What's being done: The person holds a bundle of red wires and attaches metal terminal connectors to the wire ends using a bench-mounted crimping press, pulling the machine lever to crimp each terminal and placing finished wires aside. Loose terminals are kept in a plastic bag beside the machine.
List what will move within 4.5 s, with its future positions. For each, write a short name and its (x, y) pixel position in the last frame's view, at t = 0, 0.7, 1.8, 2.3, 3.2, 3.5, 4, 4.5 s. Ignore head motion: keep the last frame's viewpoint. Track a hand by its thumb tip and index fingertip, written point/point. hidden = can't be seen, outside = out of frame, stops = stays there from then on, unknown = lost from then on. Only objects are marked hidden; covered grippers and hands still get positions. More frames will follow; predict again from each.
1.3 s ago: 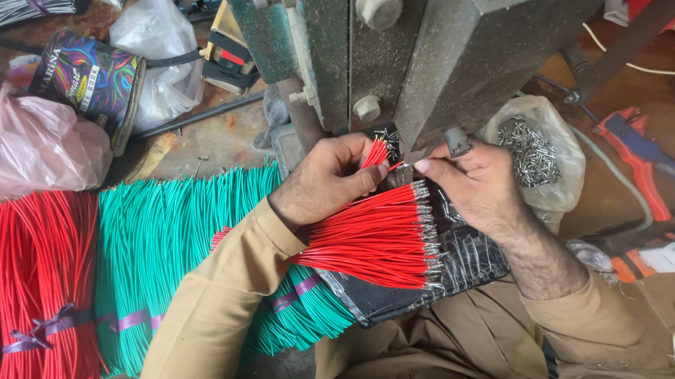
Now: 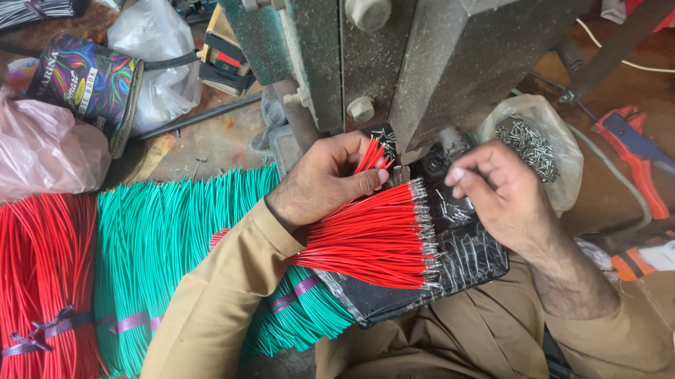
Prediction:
small metal terminal: hidden hidden hidden hidden hidden (441, 211) (410, 163) (407, 164)
right hand: (454, 174)/(453, 166) (416, 166)/(419, 168) (448, 190)/(447, 182) (422, 166)/(421, 163) (443, 193)/(439, 181) (449, 216)/(449, 204) (426, 169)/(422, 162) (420, 167)/(422, 164)

